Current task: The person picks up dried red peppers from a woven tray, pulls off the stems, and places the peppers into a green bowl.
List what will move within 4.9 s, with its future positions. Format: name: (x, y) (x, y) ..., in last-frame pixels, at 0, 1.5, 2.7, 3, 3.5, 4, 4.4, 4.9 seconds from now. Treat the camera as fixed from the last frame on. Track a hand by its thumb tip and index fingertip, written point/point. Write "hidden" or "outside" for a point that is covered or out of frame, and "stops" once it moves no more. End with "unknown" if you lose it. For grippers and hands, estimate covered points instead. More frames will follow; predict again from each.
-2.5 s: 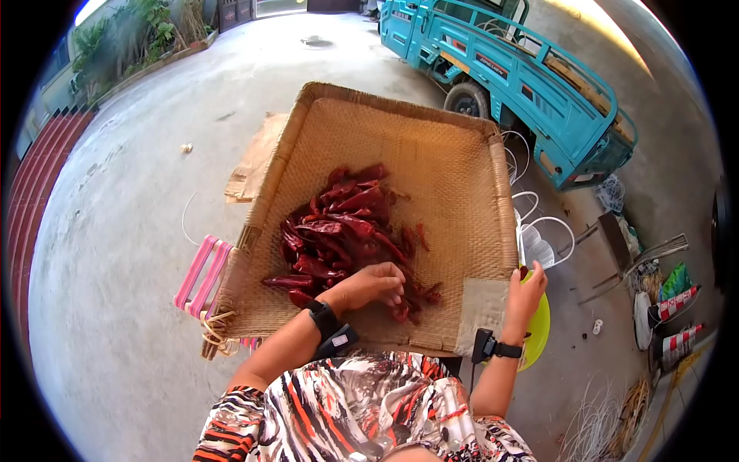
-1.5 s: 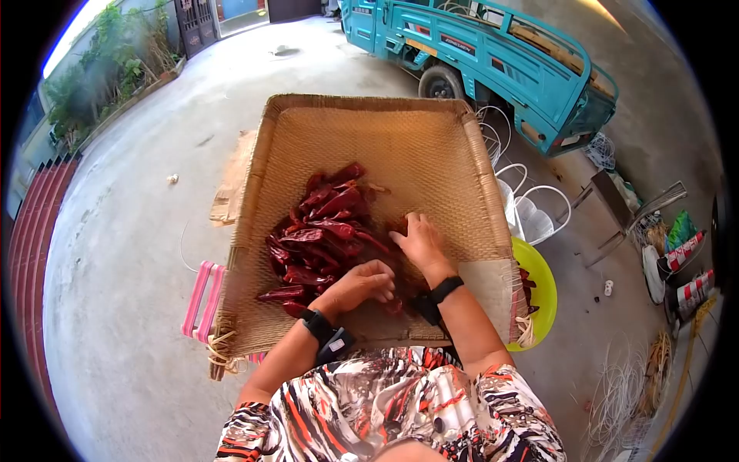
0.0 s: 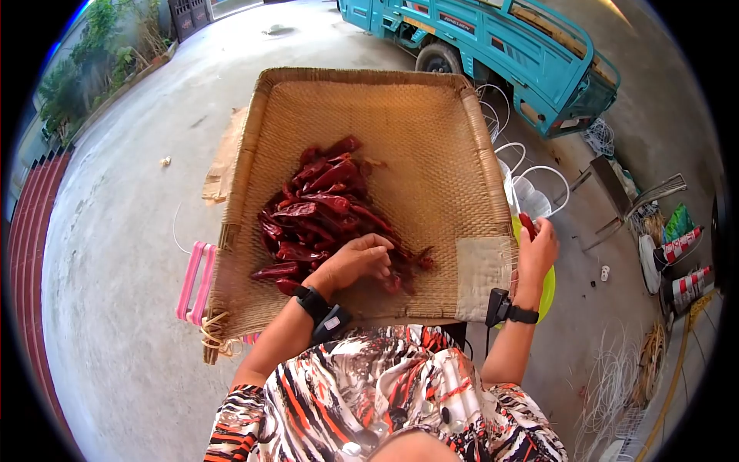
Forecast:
dried red pepper: hidden (407, 260) (395, 254) (394, 261) (522, 221) hidden hidden hidden
dried red pepper: hidden hidden hidden hidden (412, 262) (417, 257) (406, 249) (409, 246)
left hand: (384, 247)/(391, 247) (388, 255)/(392, 255) (381, 235)/(387, 236) (382, 241)/(385, 245) (372, 231)/(380, 230) (379, 240)/(386, 239) (393, 255)/(394, 248) (388, 248)/(392, 249)
right hand: (532, 224)/(541, 216) (425, 252)/(427, 245) (406, 255)/(402, 250) (395, 259)/(391, 254) (523, 220)/(532, 213) (417, 266)/(423, 255) (412, 260)/(418, 253) (419, 250)/(426, 243)

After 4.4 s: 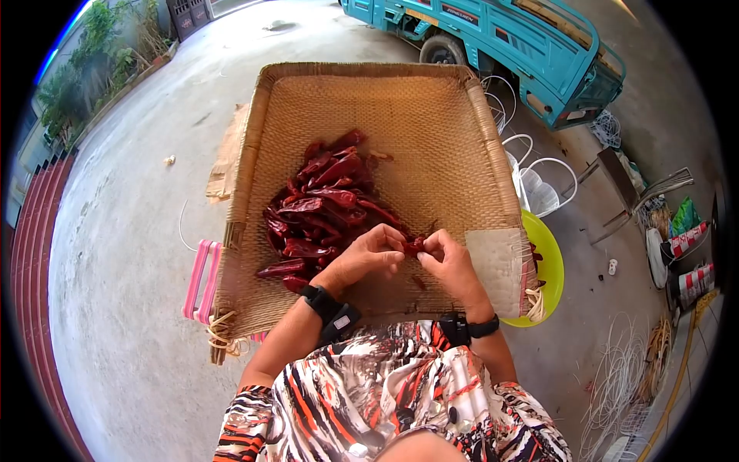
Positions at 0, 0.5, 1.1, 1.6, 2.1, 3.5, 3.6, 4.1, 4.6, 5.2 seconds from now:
dried red pepper with yellow patch: hidden hidden hidden hidden (339, 146) (406, 205) (402, 220) (465, 196) hidden hidden
left hand: (402, 251)/(402, 243) (396, 243)/(400, 244) (387, 237)/(394, 233) (390, 235)/(398, 238) (391, 236)/(399, 238) (389, 232)/(397, 237) (389, 230)/(393, 238) (392, 235)/(401, 237) stops
right hand: (420, 256)/(426, 248) (428, 246)/(435, 238) (474, 223)/(478, 215) (410, 239)/(409, 231) (527, 200)/(531, 188) (406, 206)/(405, 199) (400, 223)/(400, 215) (474, 198)/(475, 194) (438, 188)/(441, 171) (410, 198)/(413, 198)

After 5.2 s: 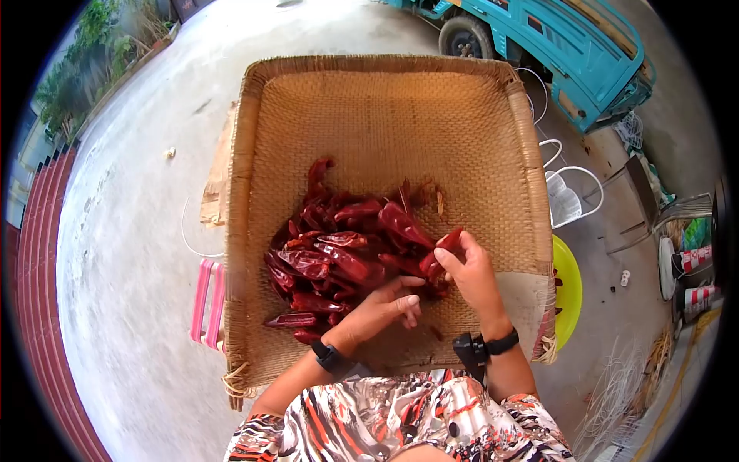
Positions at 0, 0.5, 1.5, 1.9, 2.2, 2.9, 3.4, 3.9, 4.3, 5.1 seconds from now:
dried red pepper: (440, 253) (428, 289) hidden hidden hidden hidden hidden hidden hidden hidden
dried red pepper: hidden (432, 249) (433, 241) (435, 274) (441, 285) hidden hidden hidden hidden hidden
dried red pepper: hidden hidden hidden (423, 207) (423, 207) (423, 207) (448, 231) (434, 290) (555, 265) hidden
left hand: (416, 298)/(423, 285) (416, 306)/(420, 298) (417, 303)/(424, 290) (419, 304)/(426, 295) (423, 311)/(429, 302) (418, 304)/(424, 297) (418, 302)/(423, 293) (422, 307)/(422, 309) (419, 305)/(420, 306) (414, 302)/(419, 303)
right hand: (437, 252)/(440, 248) (437, 279)/(432, 277) (438, 255)/(439, 232) (424, 292)/(426, 279) (445, 282)/(445, 275) (451, 234)/(458, 214) (447, 241)/(449, 235) (423, 299)/(428, 287) (548, 267)/(555, 257) (420, 257)/(428, 229)

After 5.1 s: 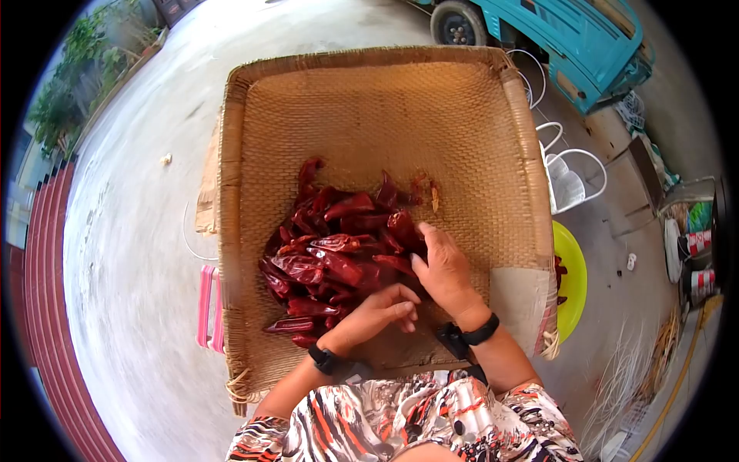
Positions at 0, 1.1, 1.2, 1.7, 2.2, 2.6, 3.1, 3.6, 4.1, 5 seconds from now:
dried red pepper: (405, 231) (415, 241) (412, 258) (424, 309) (428, 322) (457, 324) hidden hidden hidden hidden
small dried red pepper: hidden hidden hidden (419, 187) (419, 187) (419, 187) (419, 187) (410, 195) (422, 279) (411, 301)
left hand: (411, 304)/(416, 304) (407, 306)/(417, 303) (408, 307)/(417, 302) (405, 301)/(418, 295) (401, 294)/(407, 290) (407, 304)/(415, 295) (407, 303)/(416, 294) (403, 301)/(414, 294) (405, 302)/(413, 293) (405, 317)/(397, 310)
right hand: (416, 256)/(423, 227) (437, 253)/(433, 234) (435, 265)/(431, 247) (447, 291)/(440, 280) (445, 304)/(439, 294) (480, 301)/(475, 292) (510, 263)/(506, 247) (407, 203)/(415, 187) (414, 280)/(423, 273) (419, 290)/(422, 283)

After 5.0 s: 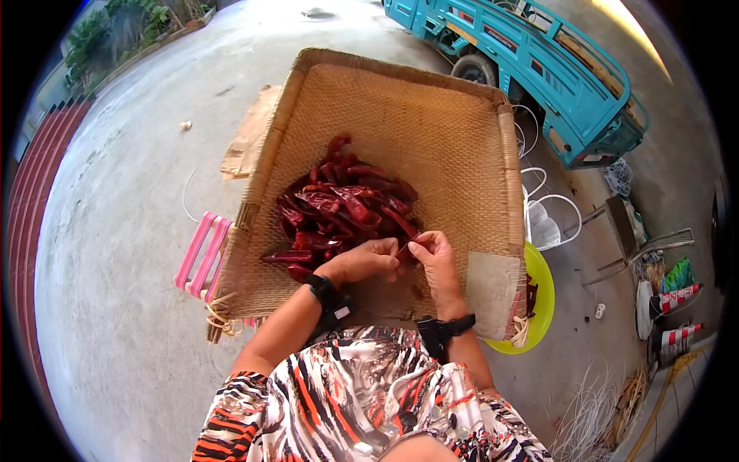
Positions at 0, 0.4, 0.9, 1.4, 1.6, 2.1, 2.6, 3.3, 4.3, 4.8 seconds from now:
small dried red pepper: (405, 252) (409, 252) (526, 250) hidden hidden hidden hidden hidden hidden hidden
dried red pepper: hidden hidden hidden hidden hidden hidden (402, 197) (409, 241) hidden hidden
left hand: (398, 264)/(392, 260) (401, 261)/(398, 254) (400, 254)/(403, 255) (399, 254)/(403, 255) (399, 254)/(403, 255) (398, 253)/(403, 255) (398, 254)/(402, 254) (400, 249)/(408, 246) (400, 255)/(404, 253) (400, 252)/(405, 252)
right hand: (414, 241)/(417, 237) (416, 245)/(415, 239) (536, 248)/(536, 244) (540, 257)/(540, 247) (543, 264)/(552, 259) (452, 216)/(456, 205) (406, 195)/(407, 188) (410, 244)/(415, 231) (490, 248)/(499, 235) (421, 229)/(427, 216)

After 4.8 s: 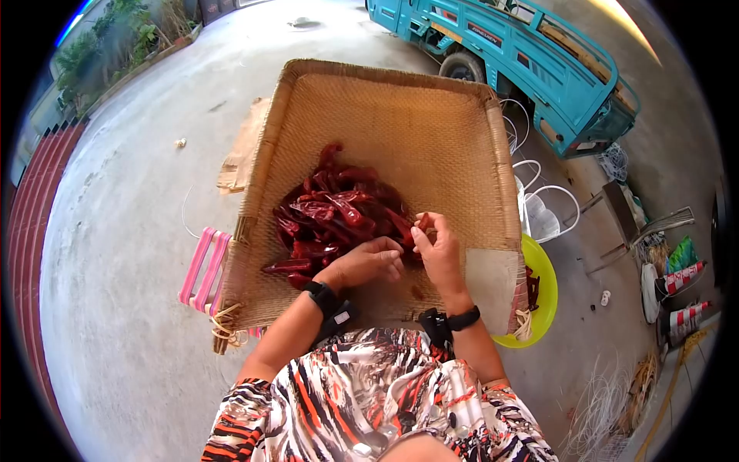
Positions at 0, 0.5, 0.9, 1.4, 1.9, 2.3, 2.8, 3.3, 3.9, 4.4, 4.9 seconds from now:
dried red pepper: (416, 229) (411, 249) (537, 242) hidden hidden hidden hidden hidden hidden hidden hidden
dried red pepper: hidden (405, 227) (405, 227) (405, 227) (413, 233) (419, 244) hidden hidden hidden hidden hidden
dried red pepper: hidden hidden hidden hidden hidden hidden (421, 254) (421, 254) (427, 258) (425, 255) (465, 248)
right hand: (415, 230)/(420, 217) (416, 248)/(414, 249) (537, 246)/(544, 241) (423, 231)/(431, 210) (411, 234)/(407, 233) (425, 242)/(421, 243) (539, 256)/(552, 251) (419, 260)/(426, 247) (426, 263)/(429, 255) (423, 263)/(428, 248) (463, 251)/(467, 243)

